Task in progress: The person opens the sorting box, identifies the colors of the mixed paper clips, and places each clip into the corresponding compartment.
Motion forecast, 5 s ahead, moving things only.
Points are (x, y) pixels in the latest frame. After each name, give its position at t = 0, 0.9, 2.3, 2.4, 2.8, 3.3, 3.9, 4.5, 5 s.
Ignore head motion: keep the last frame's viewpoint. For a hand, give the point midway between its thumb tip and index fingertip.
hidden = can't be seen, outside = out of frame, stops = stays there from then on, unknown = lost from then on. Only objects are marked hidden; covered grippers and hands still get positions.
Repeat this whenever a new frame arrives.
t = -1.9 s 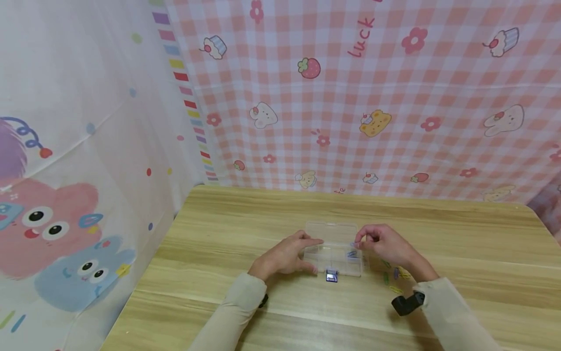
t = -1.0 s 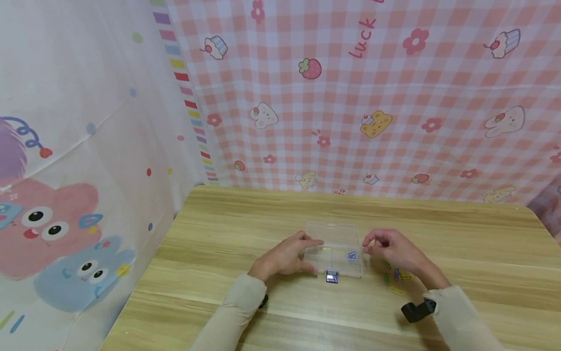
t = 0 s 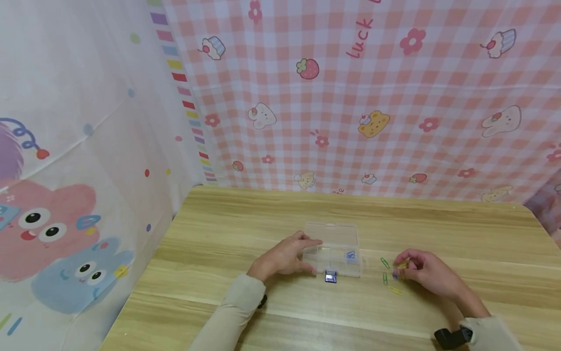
blue paper clip: (395, 275) (395, 274) (392, 270) (392, 270) (392, 267) (382, 256) (366, 248) (358, 247) (352, 255)
right hand: (387, 263) (385, 265) (389, 264) (389, 264) (389, 261) (380, 251) (365, 245) (359, 244) (355, 246)

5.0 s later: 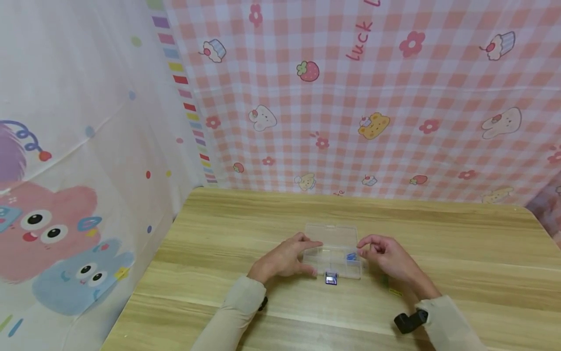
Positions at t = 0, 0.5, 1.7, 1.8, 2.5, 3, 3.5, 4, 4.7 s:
right hand: (356, 248) (371, 247) (402, 254) (401, 255) (397, 261) (397, 261) (397, 262) (397, 260) (400, 256)

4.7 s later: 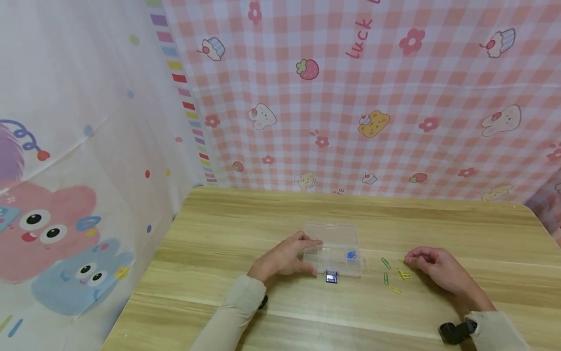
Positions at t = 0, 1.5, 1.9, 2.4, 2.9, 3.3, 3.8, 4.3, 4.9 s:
yellow paper clip: (401, 261) (378, 250) (367, 248) (359, 250) (355, 253) (352, 257) (353, 267) stops
right hand: (400, 254) (376, 243) (366, 245) (360, 247) (357, 249) (353, 251) (366, 252) (390, 260) (398, 272)

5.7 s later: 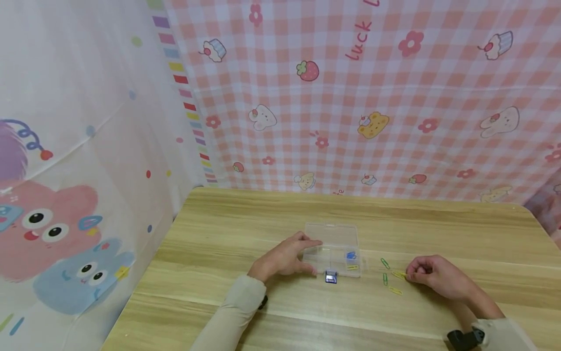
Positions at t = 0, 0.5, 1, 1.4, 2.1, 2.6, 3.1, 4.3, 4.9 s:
yellow paper clip: (402, 274) (403, 266) (394, 264) (384, 262) (366, 260) (357, 260) (353, 261) (353, 268) hidden
right hand: (400, 272) (401, 265) (392, 257) (382, 254) (365, 254) (359, 256) (356, 257) (362, 255) (390, 265)

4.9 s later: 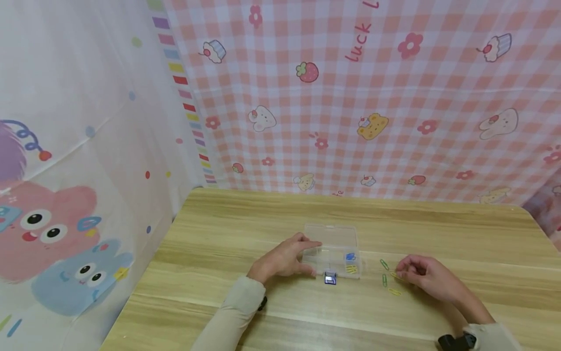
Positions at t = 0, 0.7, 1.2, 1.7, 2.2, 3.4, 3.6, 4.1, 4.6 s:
yellow paper clip: (395, 276) (395, 276) (395, 275) (394, 274) (393, 271) (386, 262) (383, 257) (374, 252) (363, 252)
right hand: (390, 267) (392, 269) (390, 270) (391, 272) (392, 269) (387, 253) (382, 249) (373, 245) (363, 245)

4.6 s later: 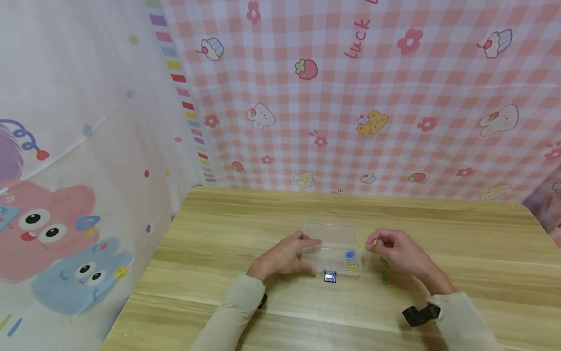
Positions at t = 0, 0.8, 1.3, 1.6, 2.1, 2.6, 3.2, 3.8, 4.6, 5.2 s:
yellow paper clip: (363, 250) (353, 256) (351, 259) (351, 262) (351, 267) hidden hidden hidden hidden hidden
yellow paper clip: (394, 289) (394, 289) (394, 289) (394, 289) (394, 289) (394, 289) (394, 289) (393, 287) (389, 285) (386, 277)
right hand: (363, 243) (354, 251) (352, 254) (352, 256) (368, 262) (386, 275) (386, 282) (388, 283) (386, 281) (383, 272)

